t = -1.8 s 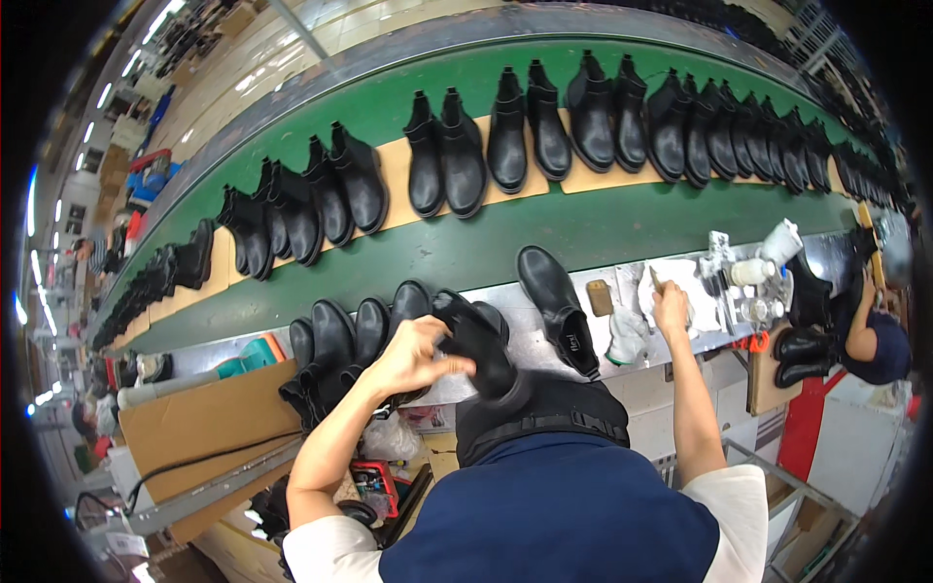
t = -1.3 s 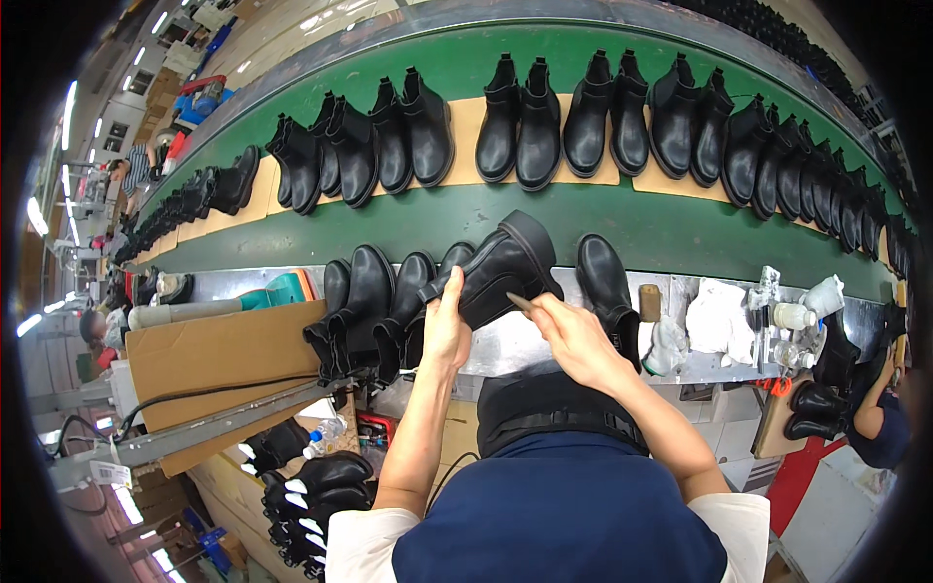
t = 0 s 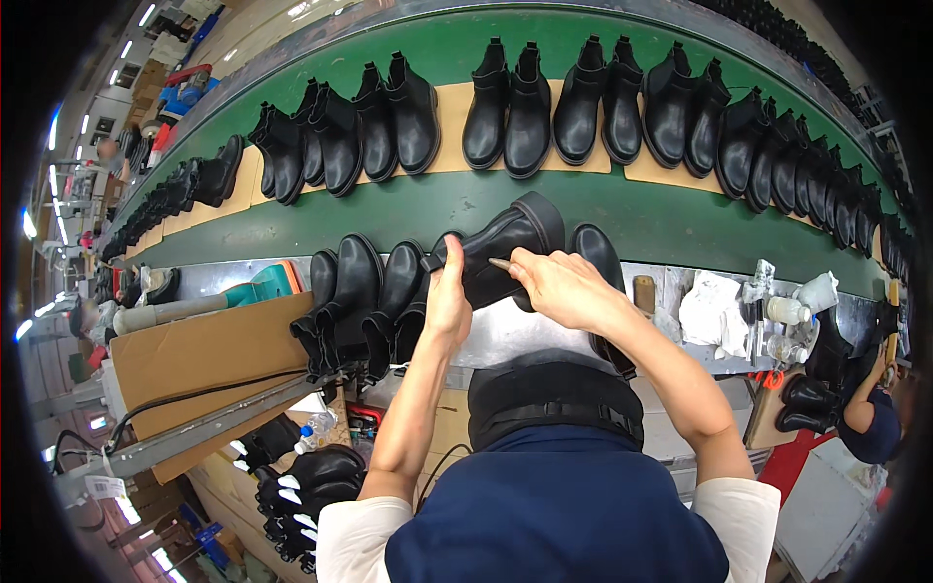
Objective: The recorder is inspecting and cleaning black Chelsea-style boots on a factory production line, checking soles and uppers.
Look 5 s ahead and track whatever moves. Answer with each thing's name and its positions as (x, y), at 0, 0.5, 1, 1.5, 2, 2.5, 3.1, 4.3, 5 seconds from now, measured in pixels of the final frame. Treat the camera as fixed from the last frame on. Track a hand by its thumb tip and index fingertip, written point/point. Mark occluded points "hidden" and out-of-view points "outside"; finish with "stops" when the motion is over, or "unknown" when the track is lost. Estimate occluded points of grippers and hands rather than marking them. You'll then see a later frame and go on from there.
black Chelsea boot: (496, 255) (509, 246) (516, 246) (523, 243) (517, 243) (554, 258) (574, 256) (575, 262) (519, 277)
black Chelsea boot: (601, 270) (601, 270) (601, 270) (601, 270) (601, 270) (601, 270) (601, 270) (601, 270) (611, 298)
thin wooden stick tool: (501, 265) (513, 243) (523, 231) (529, 229) (606, 227) (571, 235) (607, 223) (640, 230) (704, 315)
left hand: (451, 238)/(490, 237) (465, 212)/(489, 212) (479, 196)/(500, 203) (491, 191)/(517, 204) (470, 166)/(503, 190) (560, 164)/(572, 200) (591, 166)/(588, 198) (592, 188)/(583, 218) (542, 254)/(488, 209)
right hand: (518, 266)/(530, 273) (524, 247)/(538, 258) (536, 234)/(545, 250) (543, 232)/(555, 246) (614, 236)/(610, 252) (584, 239)/(607, 234) (613, 232)/(627, 229) (659, 241)/(659, 238) (584, 284)/(625, 249)

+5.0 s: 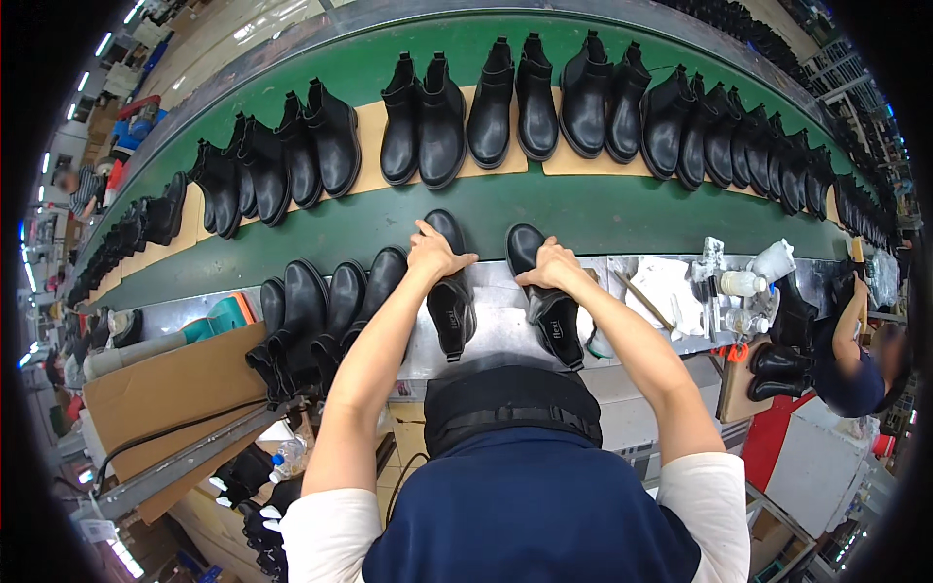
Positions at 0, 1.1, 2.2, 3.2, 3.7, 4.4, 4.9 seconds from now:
black Chelsea boot: (449, 287) (443, 282) (470, 228) (470, 228) (470, 228) (470, 228) (460, 260)
black Chelsea boot: (545, 296) (571, 277) (497, 258) (520, 281) (516, 285) (509, 286) (502, 268)
thin wooden stick tool: (644, 300) (644, 300) (644, 300) (657, 314) (509, 318) (514, 315) (581, 297)
left hand: (470, 261)/(414, 223) (450, 248)/(426, 211) (449, 301)/(438, 287) (487, 251)/(491, 254) (502, 263)/(504, 269) (498, 271)/(498, 272) (493, 325)/(461, 305)
right hand: (517, 285)/(556, 244) (558, 229)/(552, 238) (521, 276)/(526, 263) (624, 282)/(628, 278) (512, 324)/(529, 326) (525, 317)/(539, 321) (540, 289)/(537, 279)

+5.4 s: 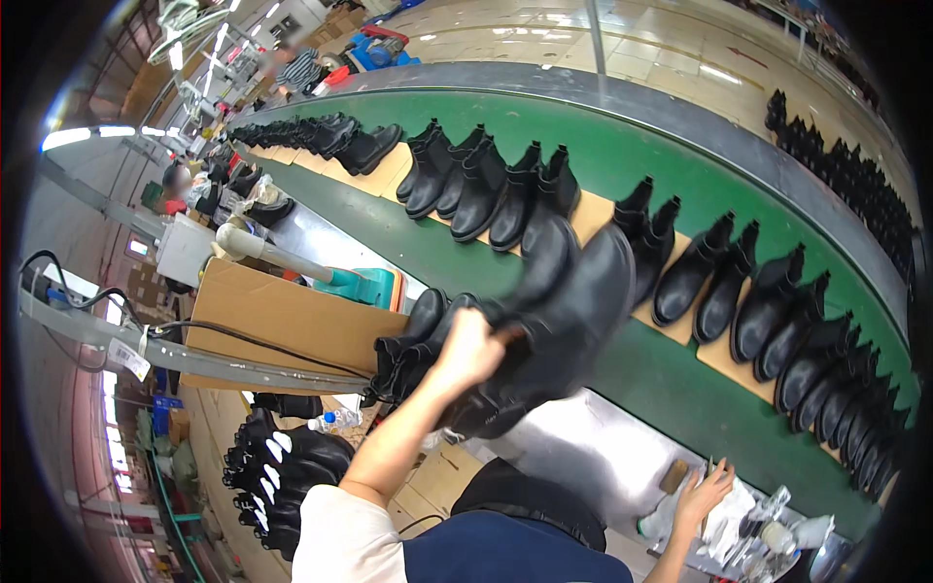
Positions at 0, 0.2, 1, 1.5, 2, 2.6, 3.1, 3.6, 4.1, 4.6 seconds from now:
black Chelsea boot: (532, 277) (391, 130) (369, 134) (369, 134) hidden hidden hidden hidden hidden hidden
black Chelsea boot: (571, 318) (438, 143) (371, 159) (371, 159) hidden hidden hidden hidden hidden hidden
black Chelsea boot: (430, 175) (426, 169) (411, 147) (422, 123) (587, 328) (582, 403) (622, 431) (578, 380) (595, 386) (564, 402)
black Chelsea boot: (413, 165) (410, 165) (400, 168) (434, 157) (648, 364) (612, 436) (668, 404) (615, 428) (646, 420) (655, 450)
left hand: (519, 327)/(522, 299) (386, 183)/(385, 164) (409, 139)/(399, 131) (415, 140)/(415, 133) (575, 389)/(573, 382) (566, 356)/(572, 383) (582, 374)/(601, 393) (576, 386)/(608, 399) (567, 375)/(591, 367) (586, 426)/(608, 425)
right hand: (698, 476)/(725, 462) (659, 478)/(686, 454) (607, 509)/(643, 481) (609, 489)/(647, 465) (660, 421)/(683, 395) (639, 446)/(621, 451) (667, 455)/(641, 448) (661, 441)/(656, 427) (676, 431)/(665, 418) (690, 425)/(658, 425)

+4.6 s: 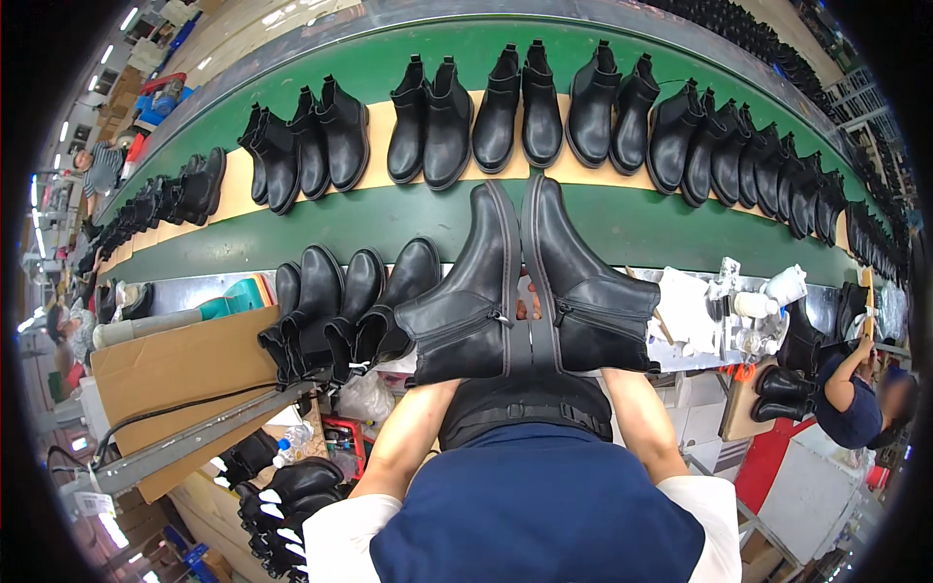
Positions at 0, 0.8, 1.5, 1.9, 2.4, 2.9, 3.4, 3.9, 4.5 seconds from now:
black Chelsea boot: (466, 291) (502, 222) (500, 222) (501, 225) (487, 223) (490, 224) (487, 280) (470, 327) (493, 310)
black Chelsea boot: (583, 289) (558, 224) (552, 221) (552, 224) (565, 223) (568, 245) (573, 301) (562, 314) (592, 308)
left hand: (495, 293)/(516, 283) (463, 233)/(502, 230) (461, 238)/(498, 236) (462, 241)/(499, 239) (464, 246)/(448, 238) (460, 247)/(446, 227) (448, 272)/(502, 269) (464, 282)/(480, 273) (469, 279)/(488, 275)
right hand: (600, 245)/(569, 262) (596, 236)/(568, 231) (590, 234)/(570, 240) (591, 237)/(569, 243) (600, 239)/(583, 238) (603, 259)/(574, 256) (619, 273)/(573, 277) (581, 256)/(555, 278) (591, 274)/(563, 280)

